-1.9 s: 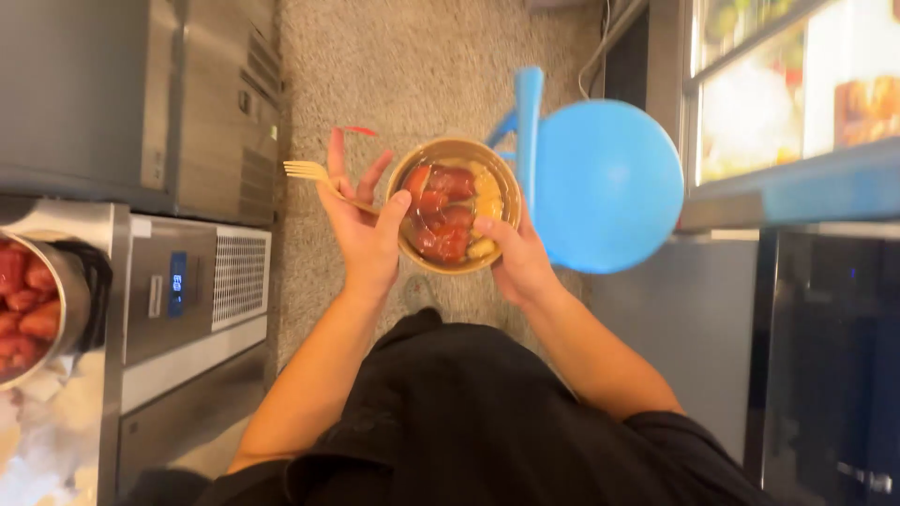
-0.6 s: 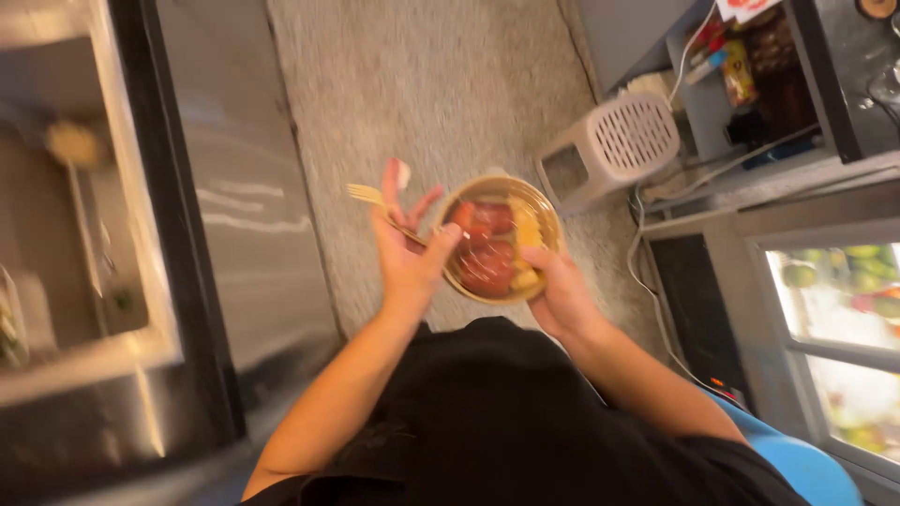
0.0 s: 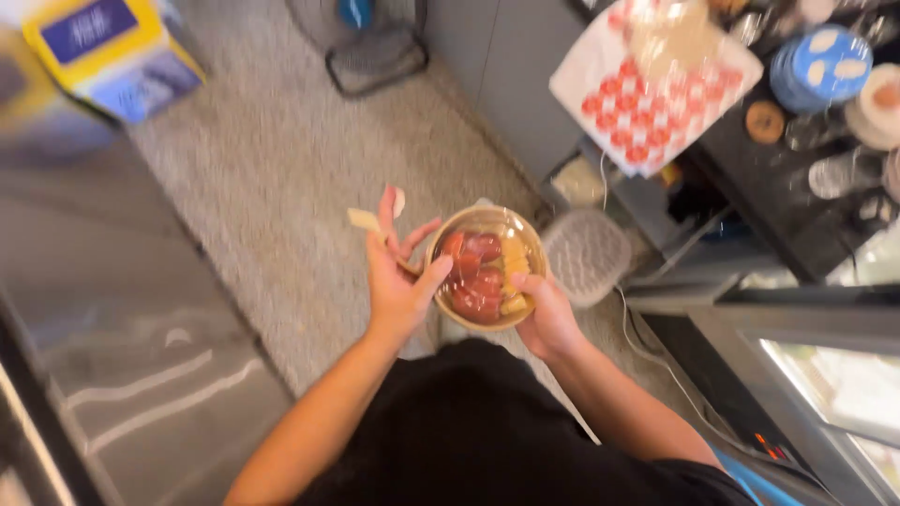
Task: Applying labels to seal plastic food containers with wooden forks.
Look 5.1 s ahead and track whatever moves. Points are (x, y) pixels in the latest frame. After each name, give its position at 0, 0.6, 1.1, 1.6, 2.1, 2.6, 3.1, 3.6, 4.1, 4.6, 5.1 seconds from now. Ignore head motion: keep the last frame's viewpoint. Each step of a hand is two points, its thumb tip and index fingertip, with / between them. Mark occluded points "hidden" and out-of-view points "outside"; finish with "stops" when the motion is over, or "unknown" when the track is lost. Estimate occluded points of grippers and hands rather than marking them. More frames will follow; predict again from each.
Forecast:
lidded kraft bowl of red and yellow fruit: (487, 267) outside outside outside outside outside outside outside outside stops
wooden fork: (387, 242) outside outside outside outside outside outside outside outside outside outside
round red sticker label: (397, 201) outside outside outside outside outside outside outside outside outside outside
left hand: (445, 259)/(395, 209) outside outside outside outside outside outside outside outside outside outside
right hand: (515, 278)/(498, 243) outside outside outside outside outside outside outside outside outside outside

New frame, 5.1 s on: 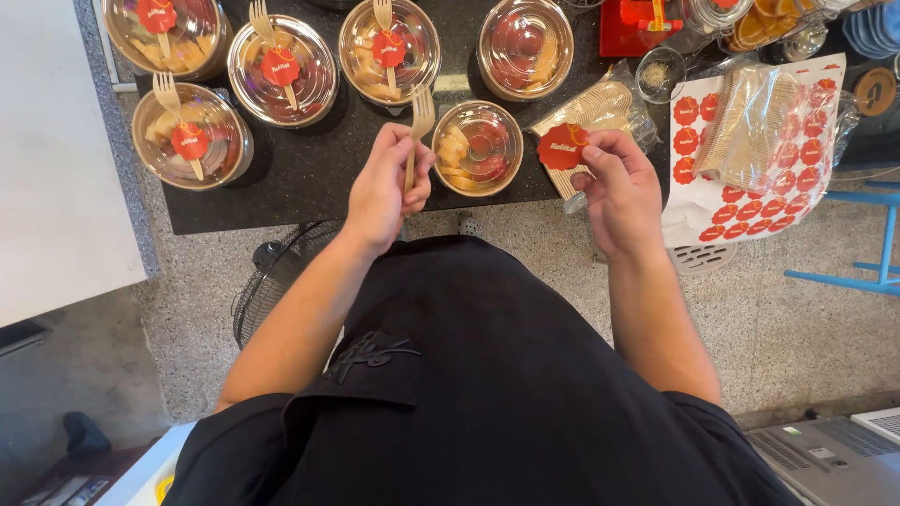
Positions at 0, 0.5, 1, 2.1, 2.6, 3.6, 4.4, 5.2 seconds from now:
wooden fork: (416, 139) (448, 124) (453, 166) (469, 146) stops
round red sticker label: (562, 146) (590, 84) (519, 71) (477, 162) stops
left hand: (404, 135)/(414, 153) (445, 136)/(450, 130) (446, 158)/(444, 151) (465, 136)/(456, 129) stops
right hand: (592, 152)/(592, 143) (561, 150)/(605, 102) (516, 143)/(536, 79) (498, 158)/(495, 158) (490, 157)/(490, 161) (487, 159)/(490, 160) (481, 163)/(494, 155) (475, 185)/(476, 147)

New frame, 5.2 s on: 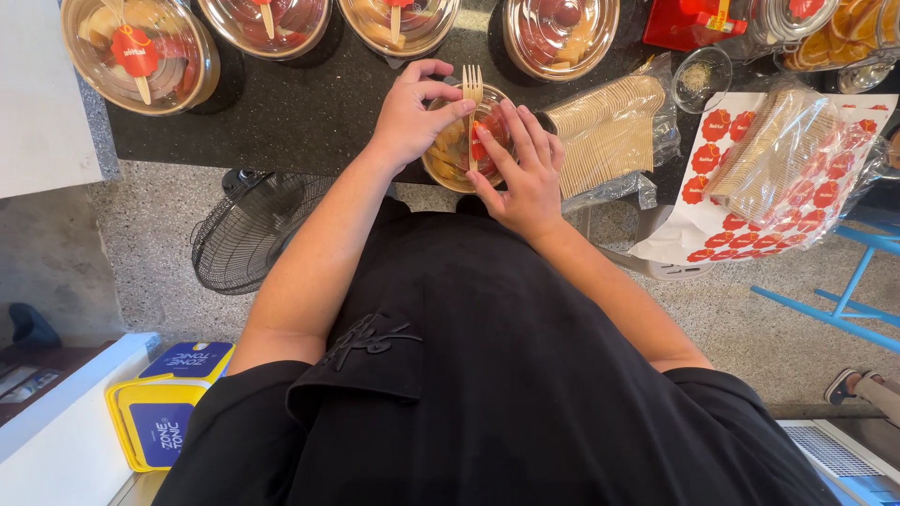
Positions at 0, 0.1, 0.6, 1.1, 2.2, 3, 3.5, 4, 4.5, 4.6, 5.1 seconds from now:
lidded kraft bowl of red and yellow fruit: (470, 138) (470, 138) (470, 138) (471, 135) (468, 136) (298, 127) outside outside outside stops
wooden fork: (472, 122) (473, 123) (472, 120) (473, 119) (470, 122) (294, 110) outside outside outside stops
round red sticker label: (481, 141) (477, 140) (475, 136) (473, 139) (472, 141) (299, 133) (248, 71) outside outside stops
left hand: (471, 106)/(463, 100) (471, 107)/(463, 101) (468, 105)/(462, 98) (467, 129)/(455, 73) (455, 159)/(427, 95) (280, 146)/(230, 95) outside outside outside (83, 24)/outside (154, 95)/(15, 45)
right hand: (471, 172)/(481, 129) (465, 177)/(475, 131) (454, 183)/(460, 136) (472, 181)/(485, 125) (491, 180)/(495, 135) (354, 129)/(351, 94) outside outside outside outside outside

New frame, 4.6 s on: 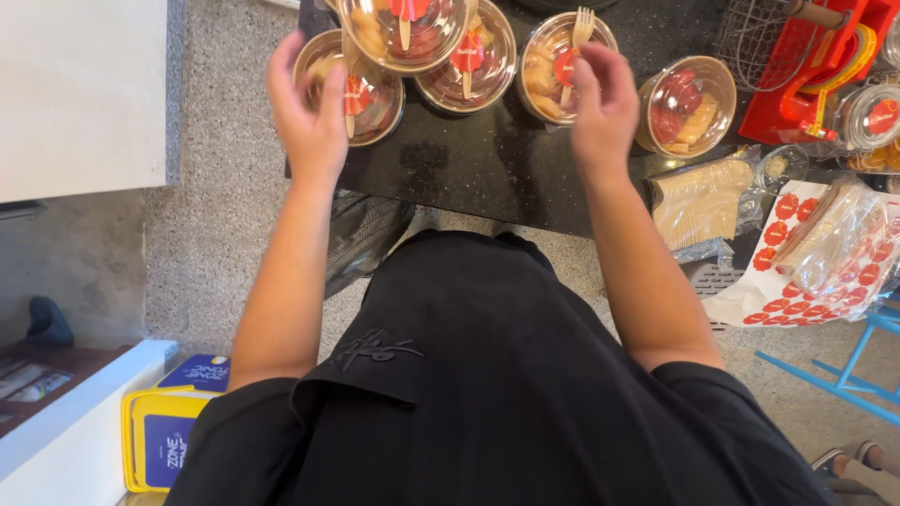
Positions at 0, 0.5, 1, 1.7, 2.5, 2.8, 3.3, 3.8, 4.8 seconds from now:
labelled fruit bowl with fork: (467, 59) (467, 59) (467, 59) (467, 59) (467, 59) (467, 59) (468, 51) (467, 39) (484, 33)
left hand: (339, 75)/(298, 43) (395, 139)/(333, 94) (478, 203)/(473, 175) (495, 157)/(478, 132) (456, 160)/(427, 128) (461, 147)/(422, 109) (463, 118)/(429, 93) (460, 103)/(430, 79) (388, 152)/(282, 107)
right hand: (577, 69)/(576, 49) (624, 62)/(655, 33) (602, 59)/(638, 35) (590, 86)/(609, 67) (612, 135)/(610, 121) (655, 157)/(641, 151) (645, 172)/(632, 167) (630, 171)/(620, 165) (482, 105)/(526, 12)

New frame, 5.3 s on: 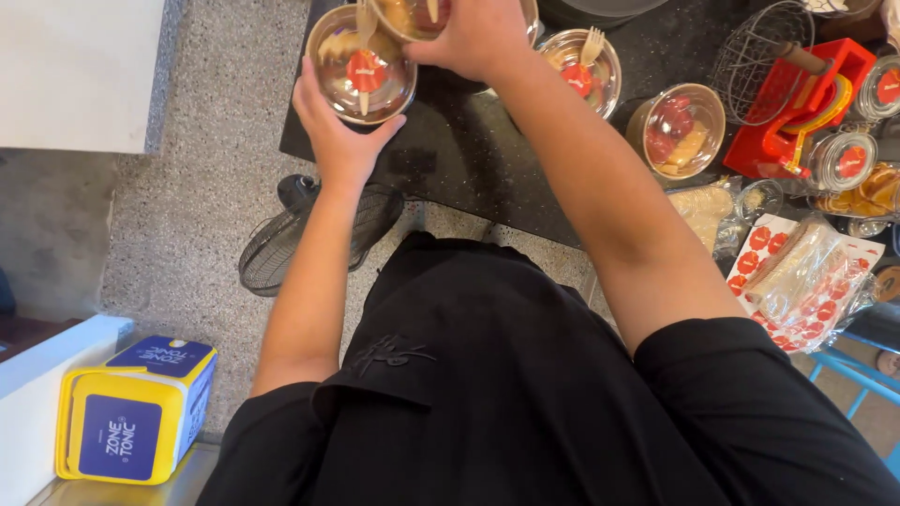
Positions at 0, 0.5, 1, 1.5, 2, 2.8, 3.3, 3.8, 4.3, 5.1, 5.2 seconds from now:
lidded kraft bowl of red and yellow fruit: (681, 131) (681, 131) (681, 131) (681, 131) (681, 131) (681, 131) (681, 131) (674, 146) (626, 193) (631, 200) (631, 200)
wooden fork: hidden (423, 6) (418, 5) outside outside outside outside outside outside outside hidden
wooden fork: hidden hidden hidden hidden hidden (730, 267) (721, 251) (657, 211) (589, 170) (657, 192) (652, 192)
labelled fruit bowl with fork: (361, 66) (366, 67) (365, 66) (365, 64) (331, 64) stops
left hand: (400, 121)/(302, 59) (406, 117)/(308, 57) (407, 117)/(381, 61) (414, 117)/(378, 56) (568, 226)/(588, 192) (695, 288)/(725, 263) (736, 256)/(733, 263) (682, 164)/(668, 128) (601, 215)/(584, 184) (651, 208)/(651, 202) (649, 205)/(644, 195)
right hand: (414, 53)/(448, 16) (413, 50)/outside (415, 47)/outside (507, 127)/(569, 59) (733, 257)/(750, 254) (736, 293)/(738, 295) (708, 291)/(703, 288) (690, 173)/(713, 150) (652, 221)/(665, 199) (665, 267)/(672, 250) (673, 274)/(678, 257)

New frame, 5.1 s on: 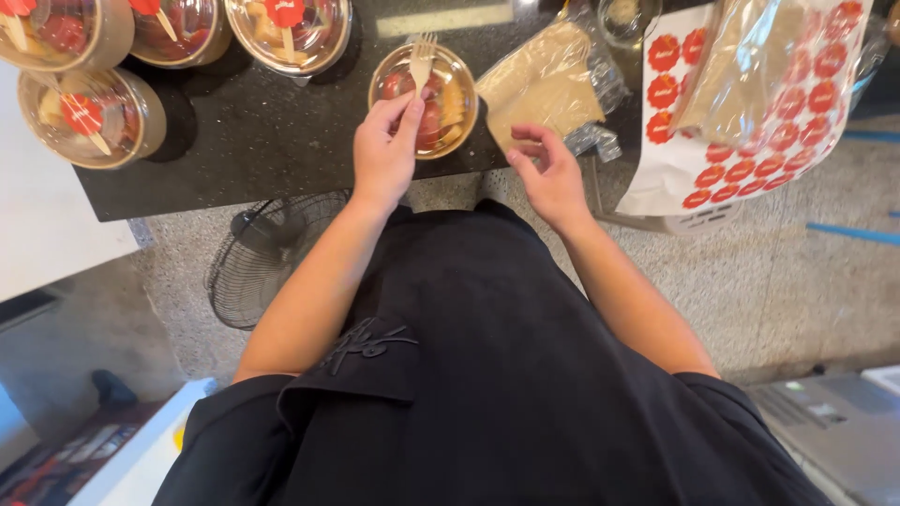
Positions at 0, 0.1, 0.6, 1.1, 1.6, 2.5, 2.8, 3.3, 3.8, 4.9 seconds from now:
wooden fork: (419, 82) (424, 82) (436, 80) (434, 75) (429, 81) (427, 93) (428, 96) (428, 95) (432, 92) (479, 95)
left hand: (418, 104)/(427, 95) (423, 101)/(423, 90) (431, 96)/(420, 99) (435, 89)/(423, 93) (423, 90)/(413, 87) (425, 94)/(417, 93) (428, 99)/(420, 102) (427, 99)/(419, 104) (431, 97)/(417, 106) (571, 129)/(571, 111)
right hand: (512, 156)/(517, 131) (526, 160)/(528, 136) (624, 148)/(620, 133) (666, 149)/(662, 137) (655, 139)/(650, 129) (585, 153)/(582, 144) (576, 150)/(573, 141) (569, 152)/(565, 142) (581, 151)/(577, 142) (672, 149)/(668, 141)

